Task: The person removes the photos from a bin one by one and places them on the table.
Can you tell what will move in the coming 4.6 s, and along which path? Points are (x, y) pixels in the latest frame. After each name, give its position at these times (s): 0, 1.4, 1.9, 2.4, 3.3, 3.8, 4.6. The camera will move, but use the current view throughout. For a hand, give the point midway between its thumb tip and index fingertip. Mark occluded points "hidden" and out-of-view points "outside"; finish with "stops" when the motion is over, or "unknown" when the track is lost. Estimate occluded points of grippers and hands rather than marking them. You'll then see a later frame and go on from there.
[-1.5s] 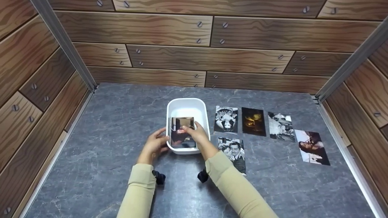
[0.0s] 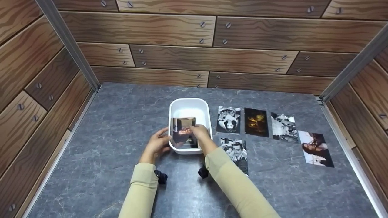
color photo of a long-haired woman: (184, 133) (229, 124) (268, 157) (267, 162) stops
right hand: (198, 128) (244, 126) (281, 156) (281, 163) (229, 117) (199, 126) (199, 131)

